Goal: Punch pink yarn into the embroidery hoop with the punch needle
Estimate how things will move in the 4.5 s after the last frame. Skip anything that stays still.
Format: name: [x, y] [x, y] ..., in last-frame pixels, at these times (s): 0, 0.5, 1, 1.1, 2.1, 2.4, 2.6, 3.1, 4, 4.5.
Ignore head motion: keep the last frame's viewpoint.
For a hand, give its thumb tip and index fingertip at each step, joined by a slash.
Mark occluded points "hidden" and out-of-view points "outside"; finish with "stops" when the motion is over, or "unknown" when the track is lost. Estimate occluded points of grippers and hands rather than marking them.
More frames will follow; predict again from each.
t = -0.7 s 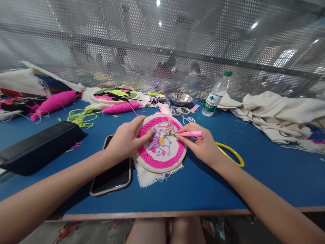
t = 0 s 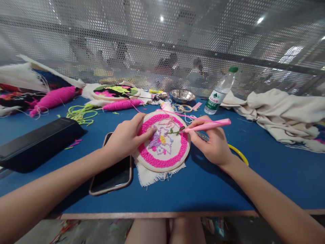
pink punch needle: [208, 126] [212, 131] [209, 132] [208, 127] [205, 125] [200, 134] [192, 138] [203, 128] [208, 127] [203, 129]
right hand: [189, 131]/[189, 133] [192, 137]/[190, 137] [190, 138]/[189, 138] [190, 134]/[190, 137] [186, 133]/[186, 134] [182, 135]/[182, 136] [179, 137]/[179, 138] [186, 132]/[183, 134] [191, 130]/[189, 134] [186, 133]/[187, 136]

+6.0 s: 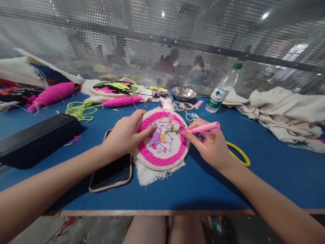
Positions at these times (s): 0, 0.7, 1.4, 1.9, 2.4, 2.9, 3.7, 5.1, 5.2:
pink punch needle: [202, 129] [207, 126] [191, 136] [206, 126] [209, 126] [205, 127] [209, 123] [189, 140] [188, 138]
left hand: [157, 127]/[150, 119] [155, 128]/[144, 127] [157, 127]/[149, 121] [157, 127]/[147, 125] [157, 127]/[148, 125] [156, 127]/[148, 124] [158, 127]/[151, 123] [158, 128]/[152, 118] [157, 127]/[151, 120]
right hand: [183, 133]/[186, 136] [188, 130]/[190, 135] [180, 136]/[184, 139] [185, 132]/[188, 134] [187, 132]/[191, 134] [184, 134]/[188, 137] [187, 132]/[192, 134] [178, 140]/[182, 141] [179, 139]/[182, 140]

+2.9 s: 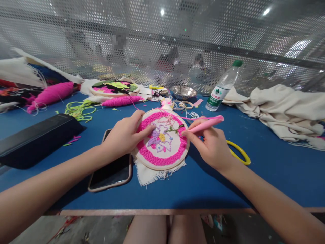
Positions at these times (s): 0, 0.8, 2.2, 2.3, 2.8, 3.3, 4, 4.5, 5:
pink punch needle: [204, 125] [208, 122] [188, 139] [187, 137] [205, 125] [196, 130] [203, 126] stops
left hand: [155, 127]/[147, 123] [157, 126]/[150, 122] [157, 127]/[151, 117] [156, 126]/[150, 119] [155, 127]/[145, 128] [155, 127]/[147, 125] stops
right hand: [183, 133]/[187, 136] [186, 131]/[191, 133] [177, 139]/[181, 140] [178, 138]/[181, 139] [183, 133]/[187, 136] [179, 137]/[184, 139] [185, 132]/[187, 138] stops

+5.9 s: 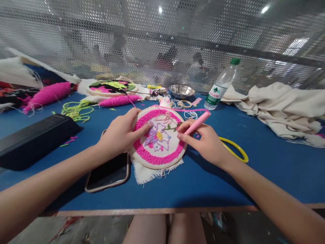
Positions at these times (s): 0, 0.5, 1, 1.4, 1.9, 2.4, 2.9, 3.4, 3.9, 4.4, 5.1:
pink punch needle: [196, 125] [202, 122] [201, 116] [203, 118] [189, 139] [202, 118] [204, 119] [195, 126] [192, 129] [200, 119] [206, 122]
left hand: [153, 125]/[145, 122] [151, 123]/[144, 116] [151, 123]/[144, 114] [151, 122]/[145, 115] [151, 123]/[145, 115] [151, 123]/[144, 118] [152, 123]/[144, 117] [153, 124]/[145, 116] [153, 123]/[145, 118] stops
right hand: [178, 135]/[179, 136] [181, 133]/[185, 134] [184, 131]/[186, 128] [184, 130]/[185, 128] [178, 137]/[177, 140] [185, 128]/[185, 128] [187, 129]/[186, 128] [181, 132]/[181, 132] [177, 135]/[179, 136] [183, 128]/[185, 130] [189, 129]/[188, 130]

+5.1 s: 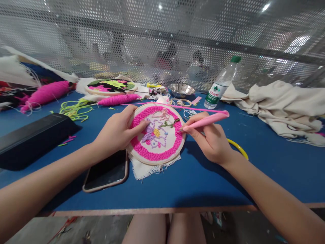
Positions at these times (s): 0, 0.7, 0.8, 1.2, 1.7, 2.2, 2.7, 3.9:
embroidery hoop with pink-bordered flower design: [156, 134] [156, 134] [155, 134] [156, 134] [156, 134] [158, 142] [159, 147] [160, 147]
pink punch needle: [205, 121] [191, 132] [187, 135] [201, 116] [200, 125] [188, 119] [184, 123] [189, 134]
left hand: [150, 122]/[141, 118] [151, 123]/[143, 116] [150, 123]/[143, 115] [150, 123]/[141, 120] [150, 123]/[141, 120] [152, 129]/[141, 131] [157, 128]/[147, 119] [121, 95]/[119, 101]
right hand: [187, 129]/[186, 129] [179, 136]/[178, 136] [177, 137]/[176, 136] [185, 126]/[185, 124] [182, 131]/[183, 133] [179, 132]/[180, 131] [178, 133]/[179, 131] [181, 118]/[189, 130]

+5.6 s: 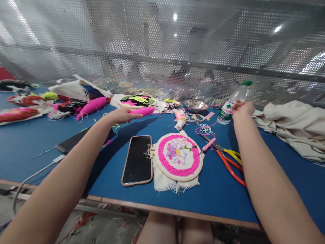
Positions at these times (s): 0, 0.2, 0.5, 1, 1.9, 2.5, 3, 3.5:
slim spool of pink yarn: [141, 111] [145, 111] [156, 110] [161, 114] [144, 99] [133, 102] [126, 102] [131, 104]
right hand: [235, 92]/[229, 93] [221, 97]/[220, 97] [175, 118]/[171, 108] [160, 122]/[167, 124] [179, 116]/[186, 117] [198, 103]/[203, 105] [220, 97]/[217, 98] [228, 99]/[226, 99]

